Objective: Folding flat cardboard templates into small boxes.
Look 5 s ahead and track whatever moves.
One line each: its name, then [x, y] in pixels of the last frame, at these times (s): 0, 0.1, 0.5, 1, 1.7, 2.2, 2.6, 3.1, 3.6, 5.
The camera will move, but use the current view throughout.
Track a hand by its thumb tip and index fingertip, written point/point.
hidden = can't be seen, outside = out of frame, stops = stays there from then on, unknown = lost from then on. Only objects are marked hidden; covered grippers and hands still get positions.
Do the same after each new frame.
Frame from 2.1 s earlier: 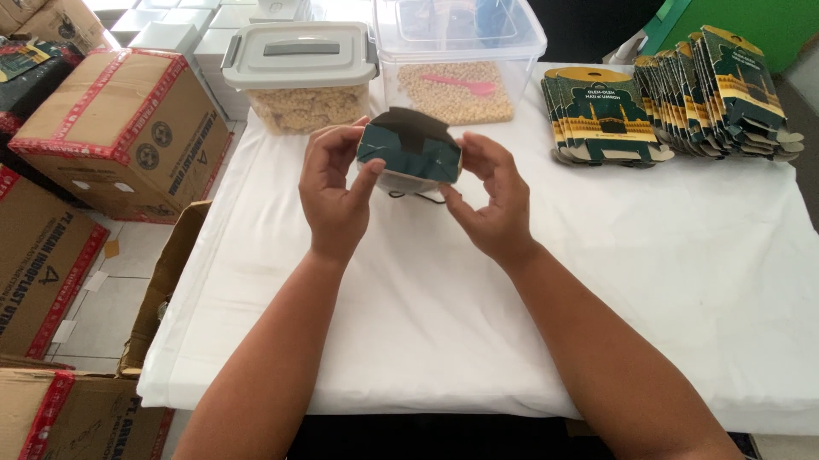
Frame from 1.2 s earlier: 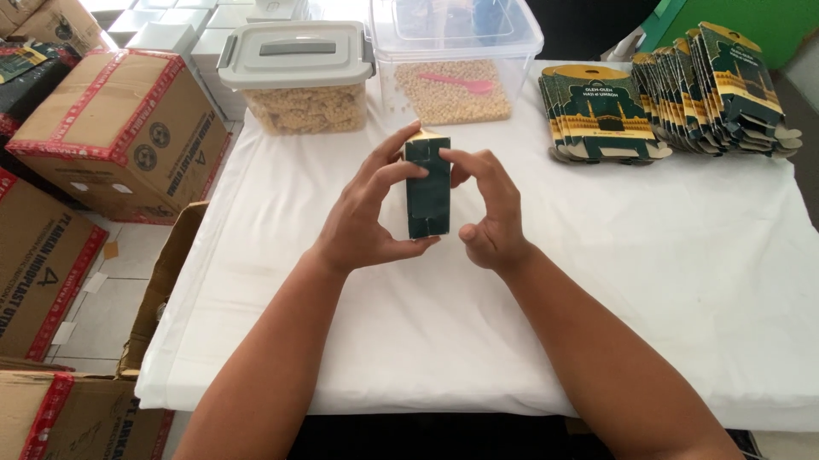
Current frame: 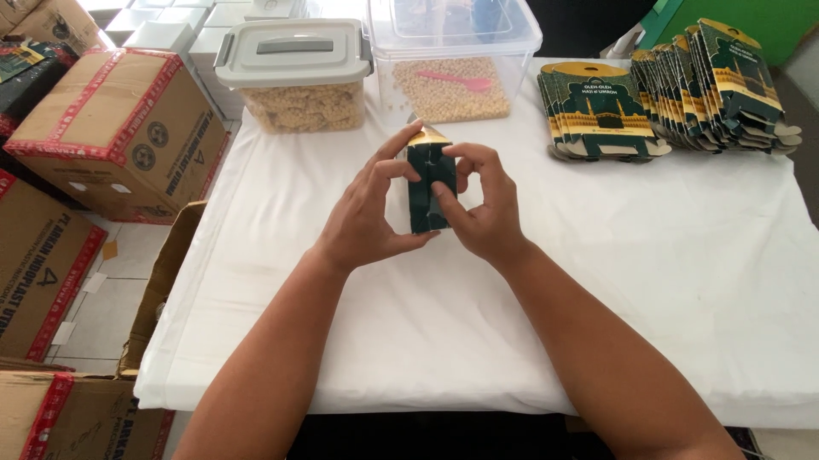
green and gold cardboard gift box: [431, 181] [431, 179] [433, 163] [428, 180] [432, 170] [435, 111] [427, 171] [413, 174] [425, 182] [417, 185]
left hand: [443, 227]/[419, 176] [444, 230]/[422, 173] [435, 218]/[396, 124] [434, 214]/[407, 156] [421, 185]/[400, 145] [391, 158]/[380, 148] [418, 183]/[369, 122] [440, 215]/[381, 124] [451, 230]/[412, 137] [388, 170]/[391, 141]
right hand: [438, 184]/[449, 150] [433, 190]/[450, 143] [433, 184]/[468, 130] [426, 211]/[453, 142] [430, 190]/[486, 134] [467, 149]/[506, 114] [452, 160]/[472, 131] [481, 153]/[469, 139] [477, 209]/[439, 178] [445, 175]/[453, 152]

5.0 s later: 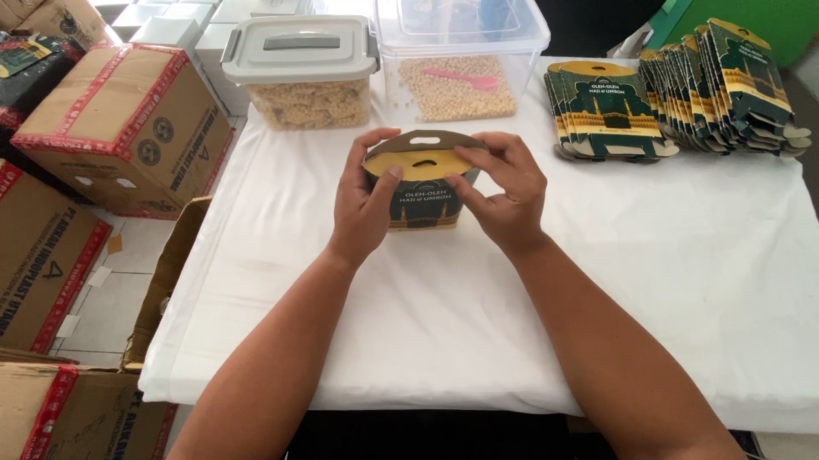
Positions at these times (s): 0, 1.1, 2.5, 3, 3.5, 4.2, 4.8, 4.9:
green and gold cardboard gift box: [422, 183] [420, 185] [423, 194] [417, 187] [186, 176] hidden hidden hidden
left hand: [393, 167]/[396, 138] [376, 160]/[392, 137] [381, 154]/[395, 173] [409, 227]/[393, 183] [169, 214]/[133, 200] [157, 197]/[163, 189] [443, 203]/[444, 190] [443, 204]/[443, 194]
right hand: [450, 173]/[459, 149] [443, 178]/[473, 129] [472, 165]/[473, 164] [421, 213]/[432, 176] [425, 225]/[421, 204] [425, 229]/[420, 209] [510, 133]/[518, 140] [550, 112]/[557, 121]

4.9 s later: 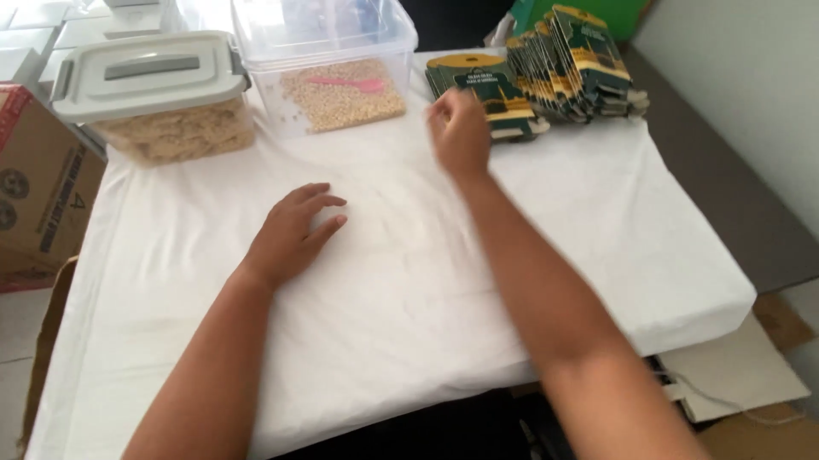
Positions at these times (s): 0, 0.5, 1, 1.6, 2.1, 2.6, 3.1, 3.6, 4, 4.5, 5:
green and gold cardboard gift box: [490, 92] [480, 98] [415, 106] [317, 153] [305, 164] [321, 161] [319, 183] [306, 181] [301, 172] [316, 166] [314, 165]
left hand: [341, 218]/[342, 207] [339, 218]/[342, 205] [207, 161]/[293, 172] [297, 195]/[282, 166] [346, 226]/[253, 132] [334, 218]/[256, 137] [284, 203]/[287, 183] [260, 187]/[263, 173] [269, 184]/[288, 157] [305, 213]/[291, 174] [295, 208]/[292, 195]
right hand: [427, 110]/[435, 118] [513, 76]/[515, 68] [406, 98]/[401, 86] [350, 157]/[334, 140] [332, 220]/[305, 147] [321, 186]/[327, 156] [321, 197]/[314, 171] [335, 180]/[322, 174] [327, 203]/[312, 169] [305, 216]/[305, 184] [303, 207]/[303, 200]

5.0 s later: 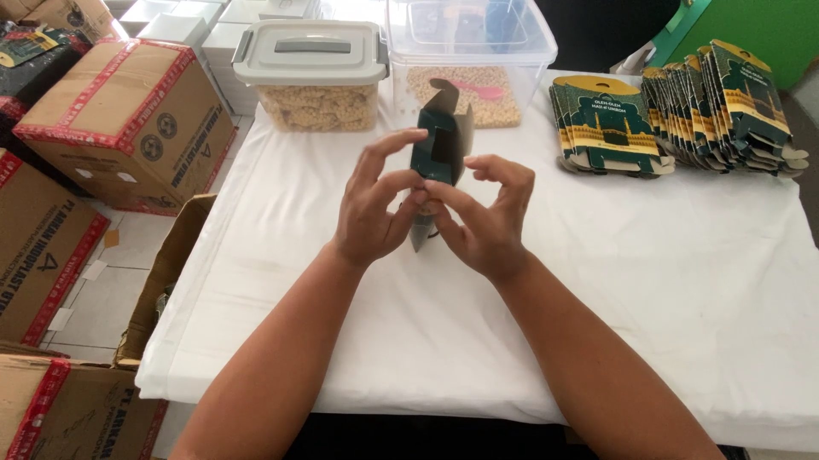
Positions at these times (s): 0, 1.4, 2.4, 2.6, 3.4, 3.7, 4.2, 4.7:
green and gold cardboard gift box: [439, 160] [443, 169] [433, 164] [426, 165] [444, 174] [447, 177] [448, 176] [433, 173]
left hand: [427, 195]/[425, 183] [451, 216]/[427, 172] [447, 207]/[413, 168] [429, 187]/[394, 151] [435, 198]/[434, 164] [442, 200]/[438, 164] [441, 198]/[440, 168] [428, 183]/[437, 168]
right hand: [430, 196]/[433, 189] [457, 198]/[450, 182] [432, 233]/[428, 175] [415, 261]/[415, 180] [432, 183]/[446, 177] [440, 178]/[453, 177] [445, 176]/[455, 184] [450, 185]/[442, 164]

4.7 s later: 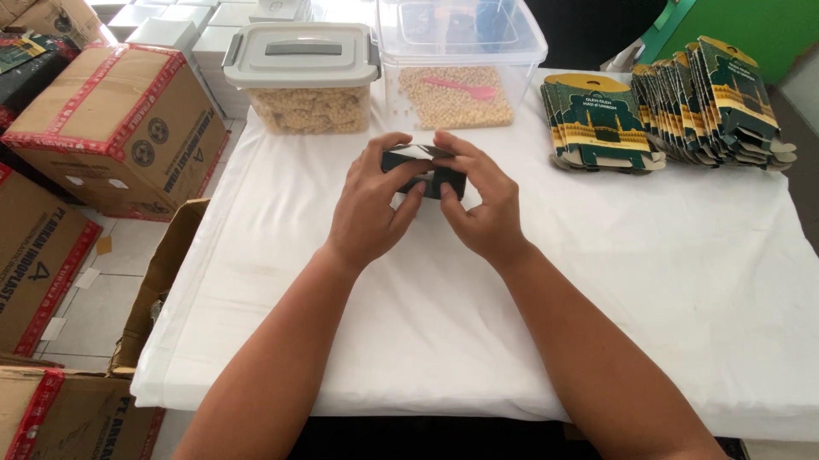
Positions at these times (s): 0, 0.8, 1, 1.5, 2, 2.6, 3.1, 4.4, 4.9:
green and gold cardboard gift box: [425, 171] [409, 161] [409, 154] [413, 147] [412, 143] [435, 179] [437, 183] [431, 173] [433, 176]
left hand: [420, 182]/[428, 167] [422, 182]/[413, 173] [417, 169]/[409, 153] [404, 164]/[384, 133] [398, 163]/[367, 124] [452, 233]/[437, 162] [449, 221]/[431, 180] [430, 195]/[404, 151] [437, 206]/[412, 159]
right hand: [442, 184]/[433, 162] [423, 192]/[437, 145] [437, 176]/[441, 149] [453, 163]/[463, 143] [446, 168]/[467, 141] [474, 222]/[447, 170] [434, 196]/[458, 148] [435, 192]/[469, 133] [431, 197]/[457, 157]

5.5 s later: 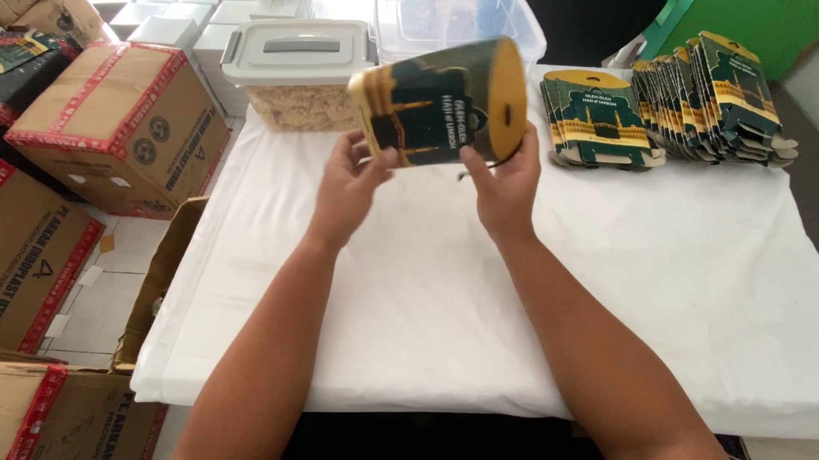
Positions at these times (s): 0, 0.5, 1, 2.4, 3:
green and gold cardboard gift box: [439, 106] [409, 171] [419, 183] [423, 175] [418, 187]
left hand: [395, 152]/[368, 123] [440, 199]/[369, 104] [444, 223]/[398, 119] [406, 174]/[371, 114] [409, 177]/[396, 175]
right hand: [462, 150]/[501, 116] [461, 156]/[453, 149] [469, 187]/[445, 168] [443, 174]/[478, 131] [417, 187]/[428, 148]

